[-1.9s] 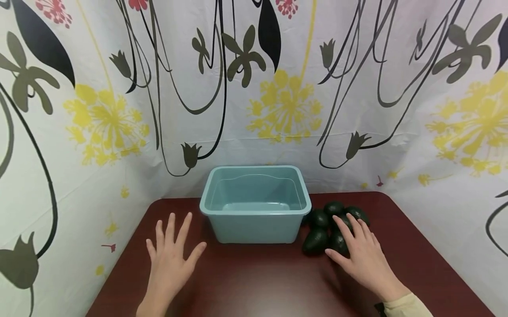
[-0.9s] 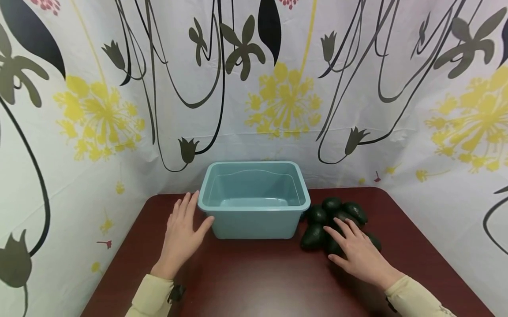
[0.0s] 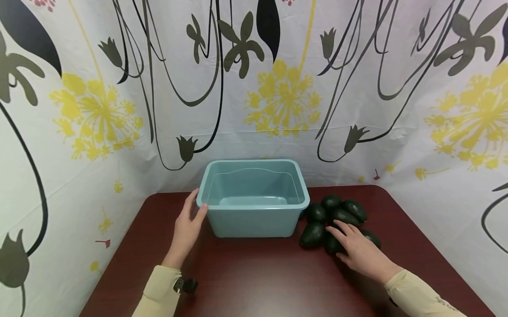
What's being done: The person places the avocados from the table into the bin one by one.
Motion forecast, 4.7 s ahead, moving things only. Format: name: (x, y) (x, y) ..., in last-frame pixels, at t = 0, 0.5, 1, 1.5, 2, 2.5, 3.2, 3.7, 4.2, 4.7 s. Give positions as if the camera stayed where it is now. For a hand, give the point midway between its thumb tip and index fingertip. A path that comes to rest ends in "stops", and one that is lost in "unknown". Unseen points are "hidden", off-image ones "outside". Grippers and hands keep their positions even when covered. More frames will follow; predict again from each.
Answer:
dark green avocado: (335, 242) (334, 245) (335, 245) (335, 246) (337, 250) (339, 247) (339, 232) (339, 222) (338, 215) (331, 208)
right hand: (336, 241) (339, 242) (339, 243) (338, 245) (340, 248) (341, 246) (342, 231) (342, 222) (342, 214) (338, 208)

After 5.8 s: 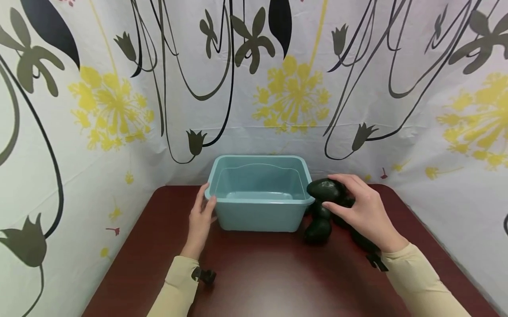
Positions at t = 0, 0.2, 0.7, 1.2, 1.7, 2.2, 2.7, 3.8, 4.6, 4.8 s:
dark green avocado: (325, 189) (323, 186) (311, 172) (303, 161) (291, 153) (282, 140) (275, 147) (265, 157) (263, 164) (265, 168)
right hand: (331, 192) (328, 188) (317, 179) (305, 173) (293, 168) (284, 160) (276, 162) (266, 168) (264, 174) (265, 177)

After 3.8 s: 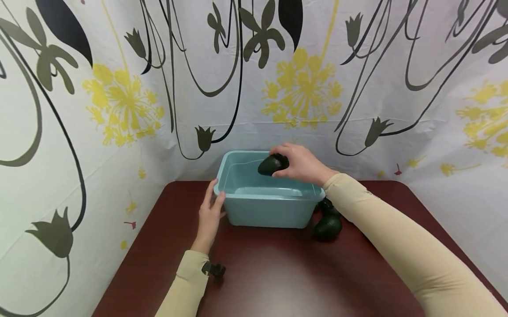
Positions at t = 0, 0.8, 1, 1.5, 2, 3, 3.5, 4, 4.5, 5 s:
dark green avocado: (274, 165) (272, 171) (272, 175) (246, 189) stops
right hand: (275, 166) (273, 172) (274, 175) (274, 171) (283, 167) (311, 169) (328, 172) (344, 181) (356, 191) (363, 196)

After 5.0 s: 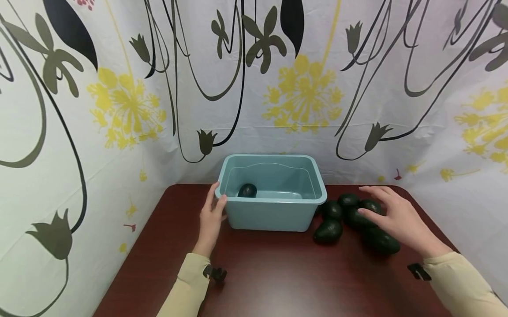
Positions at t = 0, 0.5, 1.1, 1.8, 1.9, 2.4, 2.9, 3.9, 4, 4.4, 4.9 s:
right hand: (363, 200) (370, 211) (377, 224) (378, 233) (379, 234) (382, 237) (384, 237) (387, 239) (387, 239) (387, 238) (384, 234)

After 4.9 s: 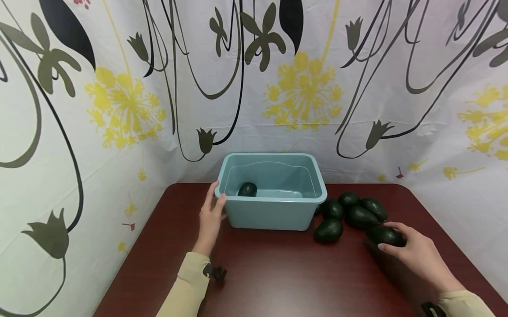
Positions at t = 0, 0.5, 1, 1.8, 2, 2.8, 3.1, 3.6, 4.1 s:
dark green avocado: (386, 237) (384, 233) (382, 228) (375, 223) (371, 220) (357, 208) (351, 205) (345, 200) (339, 196)
right hand: (385, 234) (383, 229) (380, 224) (374, 219) (371, 217) (358, 206) (352, 203) (348, 199) (342, 194)

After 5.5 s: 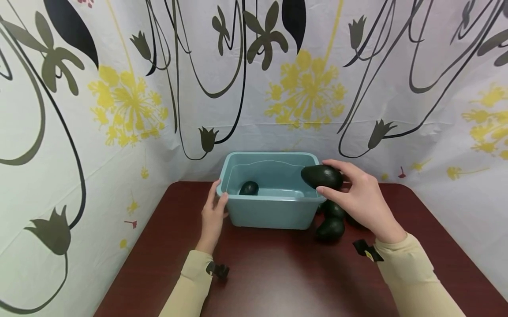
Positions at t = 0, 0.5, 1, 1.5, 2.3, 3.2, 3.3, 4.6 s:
dark green avocado: (322, 177) (315, 171) (310, 166) (301, 155) (285, 149) (275, 155) (274, 156) (275, 166)
right hand: (326, 176) (318, 171) (312, 165) (303, 153) (286, 147) (277, 153) (276, 154) (276, 161)

